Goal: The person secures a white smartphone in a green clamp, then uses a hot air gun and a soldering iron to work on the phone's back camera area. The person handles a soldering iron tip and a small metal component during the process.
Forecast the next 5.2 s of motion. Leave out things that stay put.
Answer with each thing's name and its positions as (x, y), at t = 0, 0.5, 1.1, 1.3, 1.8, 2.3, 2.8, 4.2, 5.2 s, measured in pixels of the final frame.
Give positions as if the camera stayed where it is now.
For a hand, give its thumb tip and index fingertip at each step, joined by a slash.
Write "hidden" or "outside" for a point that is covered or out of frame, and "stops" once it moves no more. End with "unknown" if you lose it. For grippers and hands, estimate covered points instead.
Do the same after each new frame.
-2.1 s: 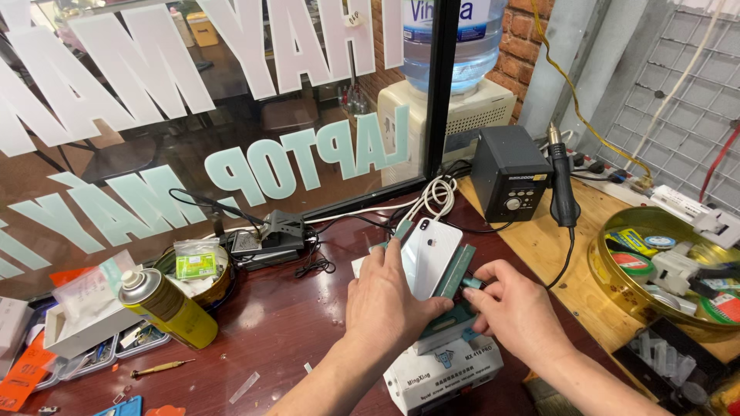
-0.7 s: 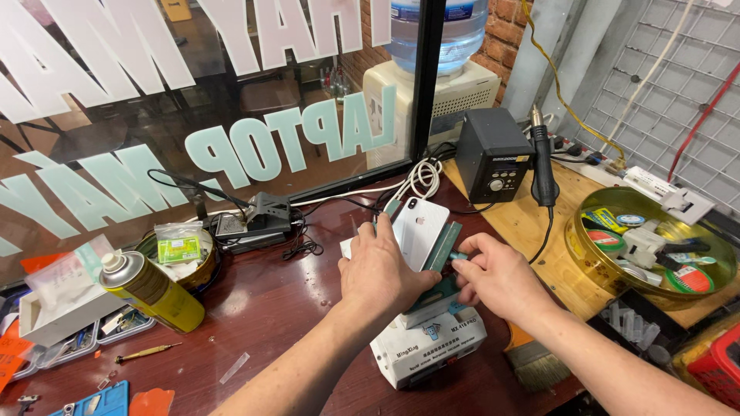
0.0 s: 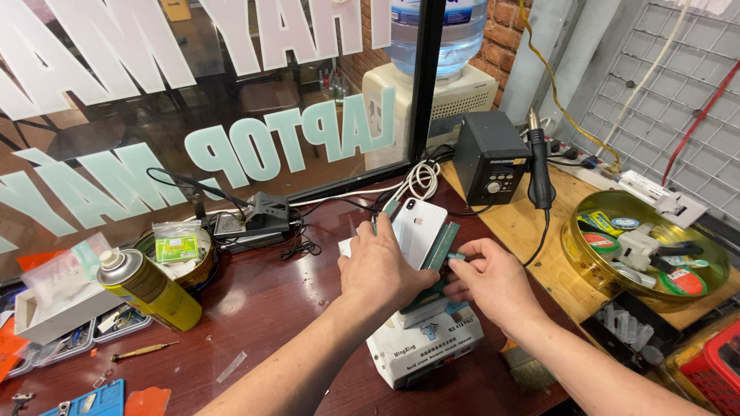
left hand: (435, 281)/(379, 216) (434, 279)/(381, 213) (429, 279)/(379, 215) (428, 276)/(384, 218) (446, 275)/(384, 210) (446, 278)/(380, 217) (449, 276)/(381, 215) (443, 278)/(387, 217) (448, 268)/(385, 226)

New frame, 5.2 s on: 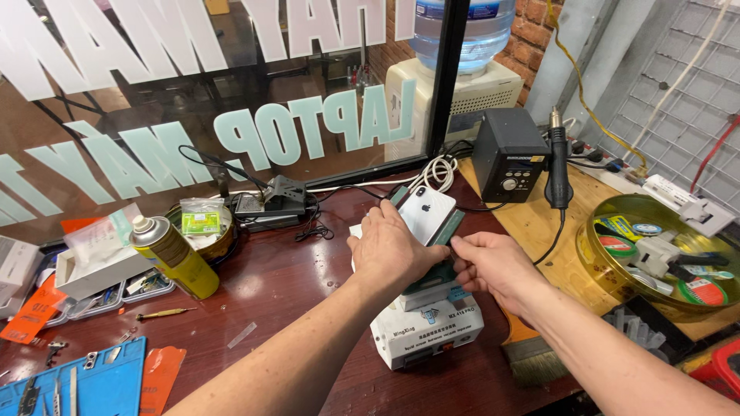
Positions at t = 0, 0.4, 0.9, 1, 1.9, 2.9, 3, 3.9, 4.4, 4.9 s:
green phone clamp: (436, 248) (430, 251) stops
left hand: (449, 254)/(391, 211) (433, 232)/(391, 222) (378, 217)/(372, 227) stops

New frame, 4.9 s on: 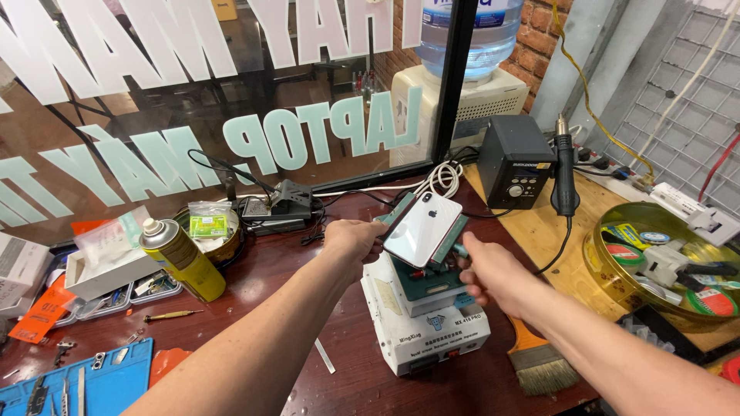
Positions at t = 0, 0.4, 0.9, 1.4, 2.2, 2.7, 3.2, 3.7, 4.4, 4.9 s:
right hand: (470, 235)/(466, 266) (473, 241)/(467, 264) (462, 235)/(455, 269) (461, 255)/(472, 267) (463, 252)/(473, 271) (461, 241)/(470, 261) (458, 232)/(454, 264) (458, 241)/(459, 270) (457, 243)/(464, 262) (465, 234)/(460, 261)

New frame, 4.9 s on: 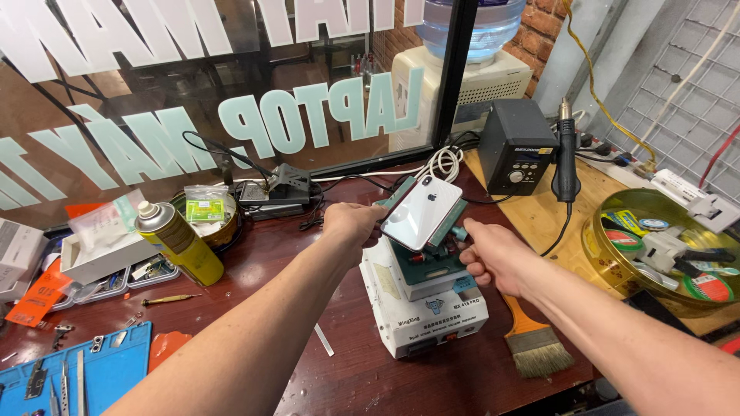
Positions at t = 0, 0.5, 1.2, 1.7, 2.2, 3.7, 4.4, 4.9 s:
right hand: (465, 217)/(459, 244) (463, 228)/(470, 245) (466, 216)/(464, 247) (454, 230)/(469, 229) (465, 217)/(462, 243) (452, 226)/(465, 242) (459, 210)/(457, 241) (460, 219)/(463, 244)

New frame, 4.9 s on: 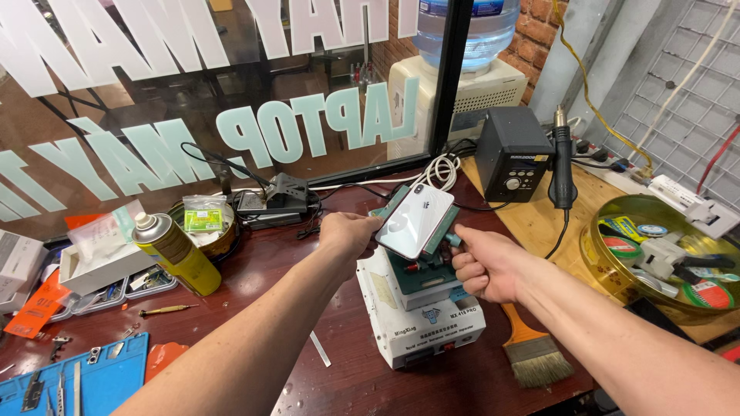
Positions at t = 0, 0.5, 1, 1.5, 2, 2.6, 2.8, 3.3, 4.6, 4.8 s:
left hand: (383, 219)/(381, 228) (382, 217)/(382, 227) (383, 215)/(378, 226) (373, 211)/(376, 237) (382, 217)/(379, 234) (384, 213)/(383, 232) (383, 218)/(382, 236) (405, 235)/(406, 254) (384, 208)/(384, 220) (382, 208)/(382, 222)
right hand: (459, 226)/(462, 251) (455, 209)/(459, 222) (456, 211)/(454, 224) (436, 238)/(457, 173) (431, 254)/(459, 176) (461, 237)/(463, 242) (459, 228)/(459, 241) (457, 204)/(455, 210) (452, 238)/(455, 242) (449, 238)/(458, 248)

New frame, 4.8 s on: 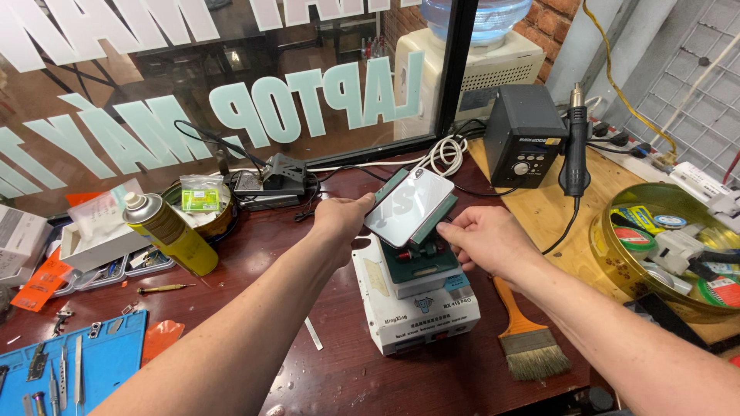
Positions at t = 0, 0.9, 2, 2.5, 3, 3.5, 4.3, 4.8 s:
thin white plastic strip: (313, 332) (313, 332) (282, 312) (199, 333) (111, 372) (101, 358) (64, 399) hidden
small blue pry card: (456, 282) (462, 280) (220, 383) (111, 386) (82, 384) (73, 387) stops
left hand: (371, 196)/(372, 210) (360, 298)/(364, 308) (212, 383)/(214, 377) (109, 394)/(106, 382) (86, 373)/(89, 368) (154, 361)/(159, 358) (52, 350)/(53, 365) outside
right hand: (440, 229)/(448, 239) (471, 288)/(475, 289) (315, 317)/(324, 301) (237, 330)/(241, 320) (133, 348)/(146, 355) (148, 351)/(152, 353) (35, 360)/(42, 364) outside

